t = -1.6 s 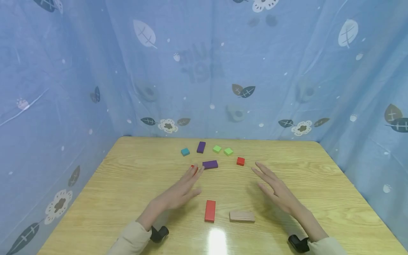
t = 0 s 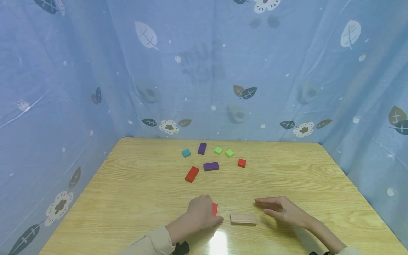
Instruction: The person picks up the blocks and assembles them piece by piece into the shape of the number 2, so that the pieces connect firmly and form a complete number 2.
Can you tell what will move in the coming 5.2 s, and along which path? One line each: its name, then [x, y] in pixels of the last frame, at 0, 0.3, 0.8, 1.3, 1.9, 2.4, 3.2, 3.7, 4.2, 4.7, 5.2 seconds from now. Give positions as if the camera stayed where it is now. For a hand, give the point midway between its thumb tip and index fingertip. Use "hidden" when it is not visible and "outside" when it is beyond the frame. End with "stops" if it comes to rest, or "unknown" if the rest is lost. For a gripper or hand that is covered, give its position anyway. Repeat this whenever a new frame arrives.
red rectangular block: [214, 210] [213, 212] [214, 208] [209, 203] [212, 205] [215, 206] [215, 210] stops
long natural wood block: [244, 220] [244, 220] [244, 220] [244, 220] [244, 220] [244, 220] [244, 220] [244, 220] [243, 218] [247, 210] [243, 208]
left hand: [217, 218] [214, 220] [212, 215] [207, 207] [212, 208] [214, 210] [213, 213] stops
right hand: [262, 206] [262, 207] [262, 206] [263, 205] [263, 206] [263, 206] [263, 207] [254, 219] [250, 221] [255, 214] [250, 212]

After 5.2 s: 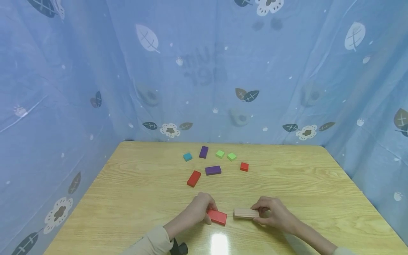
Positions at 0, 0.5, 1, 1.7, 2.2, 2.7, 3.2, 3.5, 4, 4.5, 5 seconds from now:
long natural wood block: [247, 213] [241, 213] [239, 212] [238, 212] [239, 212] [238, 211] [238, 212] [235, 211] [233, 213] [233, 216] [233, 217]
right hand: [254, 218] [248, 217] [247, 215] [246, 215] [245, 215] [241, 215] [234, 214] [229, 214] [226, 217] [227, 220] [225, 222]

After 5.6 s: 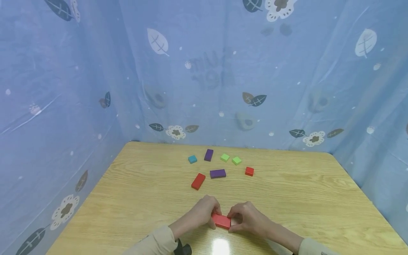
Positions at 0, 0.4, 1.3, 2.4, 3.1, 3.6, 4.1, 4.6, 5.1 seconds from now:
red rectangular block: [198, 181] [198, 181] [198, 181] [198, 182] [206, 179] [211, 181] [216, 188] [223, 198] [225, 203]
left hand: [219, 224] [219, 225] [204, 184] [200, 182] [208, 180] [212, 182] [217, 189] [224, 199] [225, 207]

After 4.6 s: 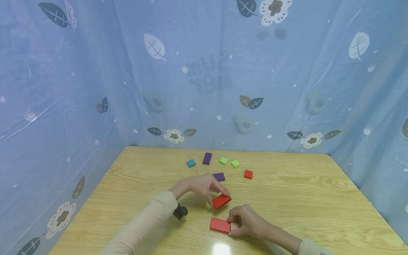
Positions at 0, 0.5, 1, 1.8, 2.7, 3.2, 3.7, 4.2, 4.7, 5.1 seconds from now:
red rectangular block: [222, 201] [224, 207] stops
left hand: [223, 203] [224, 211] [227, 214] [224, 211] [225, 218] stops
right hand: [228, 232] [228, 231] [228, 231] [228, 230] [228, 230] [229, 228] [237, 175] [224, 169] [220, 175] [218, 177]

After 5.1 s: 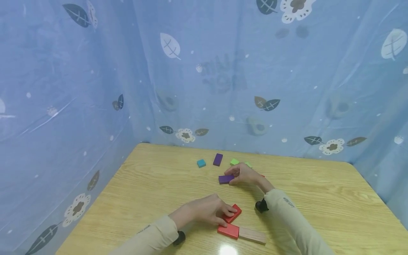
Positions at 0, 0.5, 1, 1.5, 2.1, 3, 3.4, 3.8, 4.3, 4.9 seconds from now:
purple rectangular block: [226, 179] [238, 171] [248, 172] [254, 175] [252, 183] [248, 193] [247, 197] [245, 201] stops
right hand: [229, 179] [239, 172] [250, 173] [256, 175] [255, 184] [250, 195] [248, 196] [246, 200] [243, 200] [245, 193]

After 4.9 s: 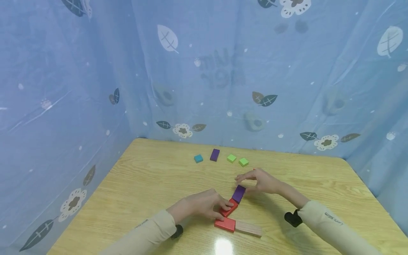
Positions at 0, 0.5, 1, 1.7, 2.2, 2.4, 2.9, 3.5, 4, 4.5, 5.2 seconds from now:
small red square block: [257, 174] [257, 174] [257, 174] [257, 174] [257, 174] [257, 174] [257, 174] [255, 166] [245, 159] [242, 171] [241, 177]
left hand: [230, 216] [230, 217] [230, 217] [232, 216] [250, 186] [259, 172] [255, 175] [256, 169] [246, 163] [242, 177] [241, 183]
right hand: [242, 188] [261, 201] [266, 232] [259, 235] stops

